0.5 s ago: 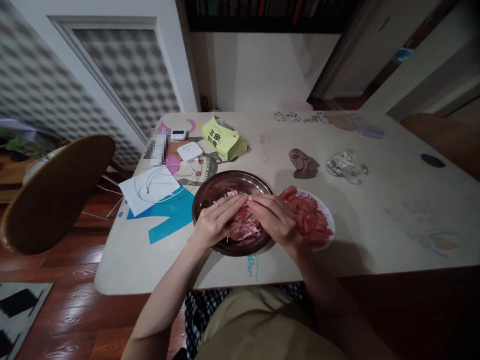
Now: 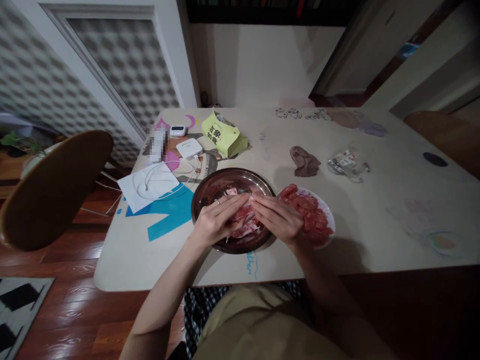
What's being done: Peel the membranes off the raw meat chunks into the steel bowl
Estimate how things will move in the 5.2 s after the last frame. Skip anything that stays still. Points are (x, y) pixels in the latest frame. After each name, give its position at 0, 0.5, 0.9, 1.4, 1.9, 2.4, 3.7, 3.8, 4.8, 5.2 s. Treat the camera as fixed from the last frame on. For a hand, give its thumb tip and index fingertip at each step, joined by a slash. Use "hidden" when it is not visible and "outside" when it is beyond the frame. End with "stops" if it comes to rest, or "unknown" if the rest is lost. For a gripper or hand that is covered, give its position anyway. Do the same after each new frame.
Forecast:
large fatty raw meat chunk: (245, 206) (247, 207) (247, 208) (246, 210) (248, 207) (280, 203) (236, 192) (234, 193) (229, 196) (228, 194)
left hand: (242, 216)/(250, 197) (244, 218)/(253, 199) (242, 217)/(253, 199) (245, 220)/(252, 200) (243, 216)/(252, 197) (273, 209)/(290, 189) (238, 198)/(244, 179) (236, 199)/(246, 180) (227, 203)/(242, 188) (227, 202)/(241, 186)
right hand: (257, 212)/(250, 202) (253, 212)/(251, 201) (255, 210)/(249, 205) (261, 213)/(258, 208) (263, 209)/(258, 204) (315, 206)/(311, 204) (271, 198)/(263, 189) (258, 196)/(249, 183) (253, 201)/(247, 196) (248, 206)/(246, 212)

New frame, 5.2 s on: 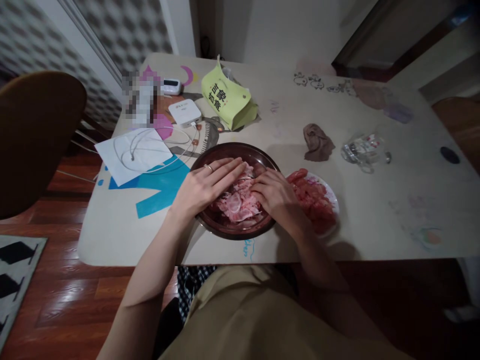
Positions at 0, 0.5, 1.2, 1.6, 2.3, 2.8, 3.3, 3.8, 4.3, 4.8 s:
large fatty raw meat chunk: (231, 175) (233, 176) (232, 177) (231, 178) (239, 179) (240, 179) (238, 182) (239, 187) (240, 185) (242, 173)
right hand: (251, 189)/(248, 195) (254, 189)/(249, 191) (259, 199)/(257, 202) (306, 188)/(300, 189) (257, 189)/(254, 177) (258, 185)/(244, 177) (255, 197)/(242, 185) (254, 204)/(240, 197) (258, 198)/(249, 186) (272, 186)/(271, 170)

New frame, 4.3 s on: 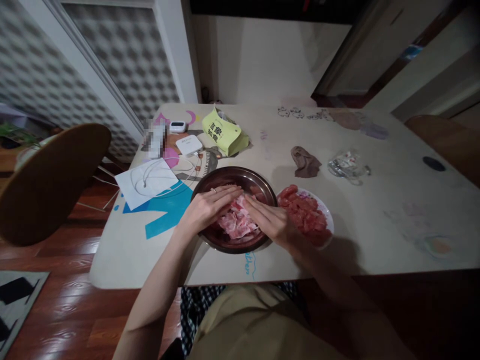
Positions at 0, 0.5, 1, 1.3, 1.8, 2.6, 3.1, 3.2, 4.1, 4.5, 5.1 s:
large fatty raw meat chunk: (236, 202) (236, 191) (238, 197) (241, 204) (233, 195) (238, 213) (232, 212) (232, 212) (235, 213) (240, 215) (233, 200)
left hand: (231, 206)/(244, 192) (236, 199)/(231, 177) (234, 212)/(243, 198) (231, 219)/(247, 208) (231, 203)/(222, 184) (237, 205)/(237, 191) (235, 201)/(238, 187) (236, 202)/(238, 187) (245, 227)/(244, 189) (248, 231)/(250, 193) (238, 203)/(233, 181)
right hand: (253, 213)/(242, 202) (261, 201)/(255, 186) (269, 212)/(253, 198) (274, 220)/(258, 208) (257, 208)/(245, 188) (264, 215)/(242, 209) (253, 230)/(243, 225) (254, 229)/(243, 224) (259, 230)/(248, 223) (268, 224)/(248, 222) (273, 197)/(259, 190)

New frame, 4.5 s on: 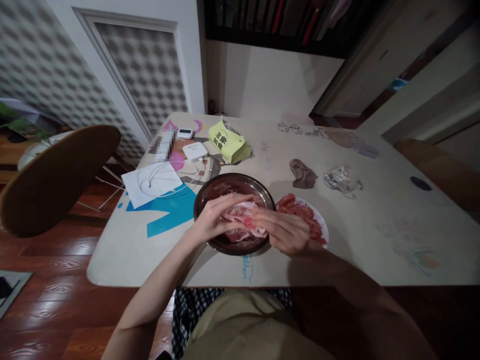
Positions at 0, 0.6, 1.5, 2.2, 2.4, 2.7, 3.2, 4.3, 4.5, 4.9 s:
large fatty raw meat chunk: (243, 217) (236, 203) (234, 198) (240, 199) (241, 203) (241, 207) (245, 208) (248, 197) (250, 203) (252, 208)
left hand: (249, 233)/(253, 197) (241, 206)/(237, 186) (241, 204)/(229, 185) (241, 211)/(240, 183) (244, 220)/(243, 186) (243, 223)/(245, 189) (244, 221)/(244, 191) (247, 204)/(247, 183) (248, 205)/(252, 187) (244, 203)/(252, 191)
right hand: (269, 226)/(251, 223) (274, 202)/(262, 193) (238, 208)/(239, 181) (250, 204)/(246, 184) (248, 209)/(245, 188) (248, 212)/(242, 189) (249, 214)/(241, 191) (251, 205)/(249, 183) (253, 207)/(251, 189) (255, 209)/(253, 192)

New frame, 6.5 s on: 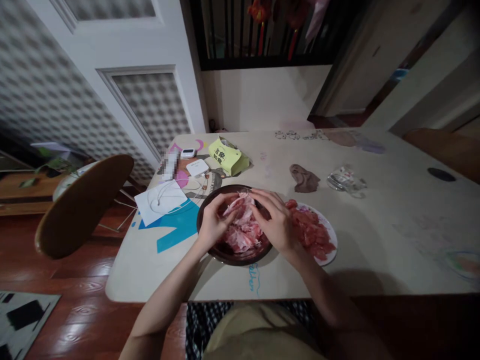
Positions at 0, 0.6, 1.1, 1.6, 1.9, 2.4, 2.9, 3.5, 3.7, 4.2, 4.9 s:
large fatty raw meat chunk: (239, 207) (239, 215) (245, 219) (245, 221) (247, 228) (245, 229) (238, 214) (241, 220) (244, 219) (250, 222) (250, 219)
left hand: (239, 210)/(239, 198) (244, 217)/(248, 207) (242, 225)/(249, 208) (243, 228)/(252, 212) (247, 254)/(252, 213) (245, 255)/(246, 210) (239, 220)/(236, 198) (241, 226)/(244, 212) (238, 228)/(246, 215) (237, 232)/(251, 222) (238, 234)/(246, 221)
right hand: (253, 205)/(245, 195) (253, 220)/(244, 212) (254, 227)/(247, 217) (253, 227)/(245, 225) (259, 219)/(248, 218) (245, 224)/(239, 221) (245, 225)/(238, 221) (250, 226)/(245, 217) (251, 229)/(245, 220) (257, 236)/(246, 229) (250, 224)/(255, 219)

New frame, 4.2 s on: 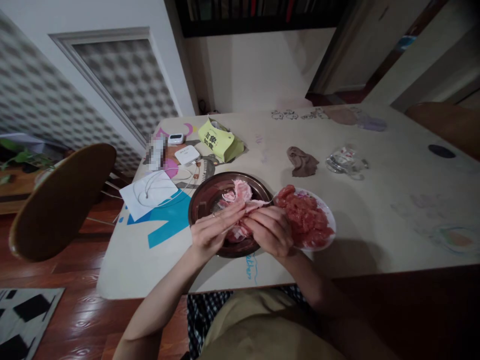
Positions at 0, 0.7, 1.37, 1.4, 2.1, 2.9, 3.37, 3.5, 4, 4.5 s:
large fatty raw meat chunk: (245, 213) (245, 210) (238, 213) (238, 213) (236, 218) (233, 219) (237, 219) (242, 222) (240, 219) (236, 220)
left hand: (231, 224)/(246, 214) (233, 226)/(240, 213) (230, 219)/(234, 207) (230, 219)/(234, 207) (238, 228)/(240, 213) (243, 236)/(236, 209) (242, 234)/(243, 218) (242, 234)/(247, 222) (231, 225)/(238, 213) (230, 221)/(241, 211)
right hand: (253, 228)/(240, 221) (245, 215)/(251, 210) (245, 215)/(237, 211) (245, 215)/(237, 211) (242, 228)/(239, 221) (241, 228)/(238, 219) (246, 227)/(242, 217) (252, 218)/(250, 208) (246, 222)/(245, 214) (242, 223)/(238, 216)

